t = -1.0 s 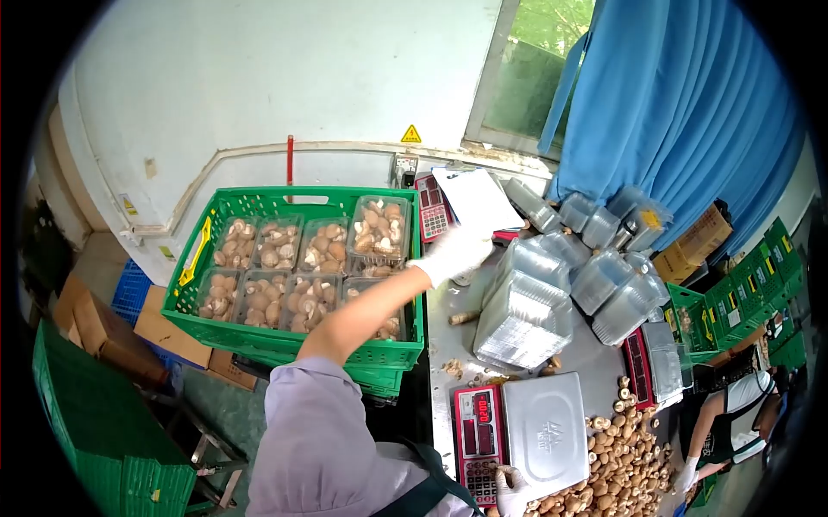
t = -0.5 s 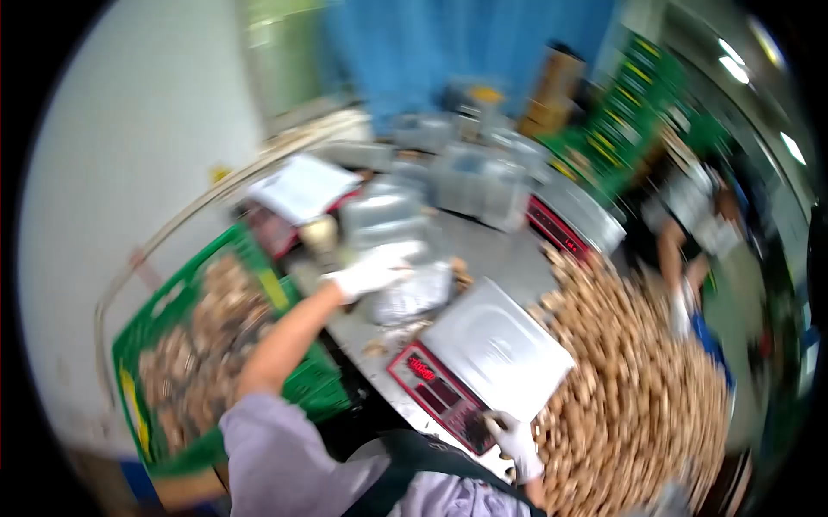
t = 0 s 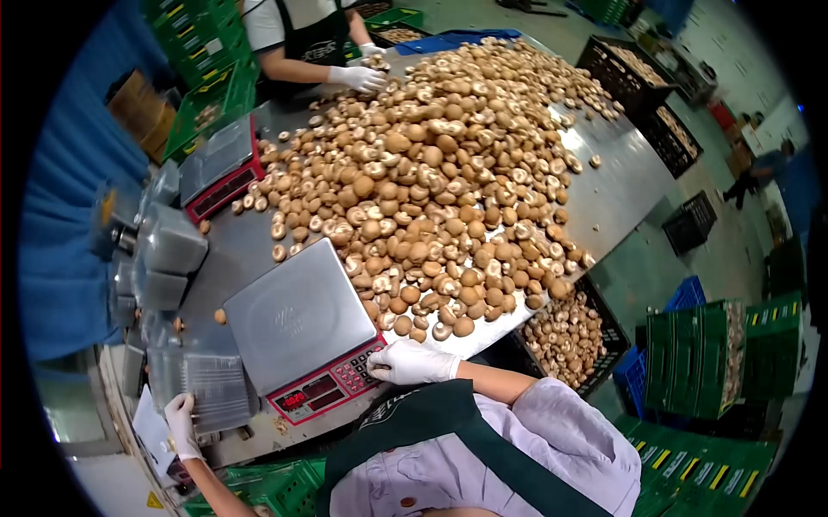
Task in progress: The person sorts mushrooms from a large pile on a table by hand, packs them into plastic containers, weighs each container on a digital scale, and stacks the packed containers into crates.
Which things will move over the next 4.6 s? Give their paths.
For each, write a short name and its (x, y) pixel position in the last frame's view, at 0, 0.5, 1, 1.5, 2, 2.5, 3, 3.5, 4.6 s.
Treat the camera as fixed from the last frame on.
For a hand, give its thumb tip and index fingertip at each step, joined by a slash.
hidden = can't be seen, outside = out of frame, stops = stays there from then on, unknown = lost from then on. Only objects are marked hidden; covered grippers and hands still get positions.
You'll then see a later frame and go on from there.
clear plastic clamshell container: hidden (150, 378) (259, 310) (288, 299) (277, 307) stops
round brown mushroom: hidden hidden hidden hidden (520, 268) (453, 292) hidden hidden hidden
left hand: (189, 394)/(195, 399) (139, 399)/(135, 396) (278, 342)/(279, 333) (360, 289)/(361, 284) (505, 251)/(522, 257) (450, 273)/(451, 268) (440, 265)/(431, 245) (445, 304)/(445, 294) (461, 280)/(458, 258)
right hand: (373, 374)/(373, 370) (411, 366)/(409, 361) (493, 338)/(490, 332) (559, 296)/(559, 277) (532, 275)/(528, 251) (506, 248)/(504, 237) (477, 245)/(471, 221) (497, 249)/(495, 235) (480, 209)/(482, 192)

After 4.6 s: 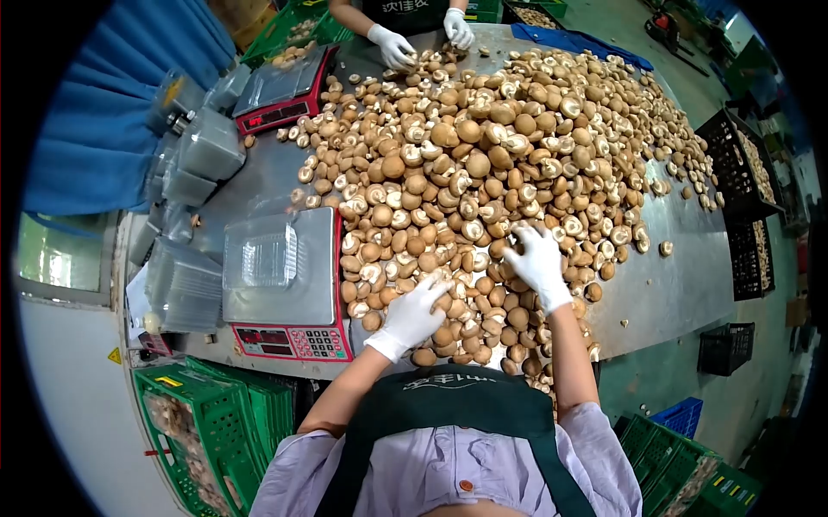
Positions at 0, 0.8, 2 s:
brown mushroom: hidden (514, 256) (496, 274)
left hand: (440, 314)/(451, 289) (434, 299)/(443, 277) (458, 294)/(476, 288)
right hand: (504, 248)/(517, 229) (518, 260)/(527, 239) (491, 280)/(488, 260)

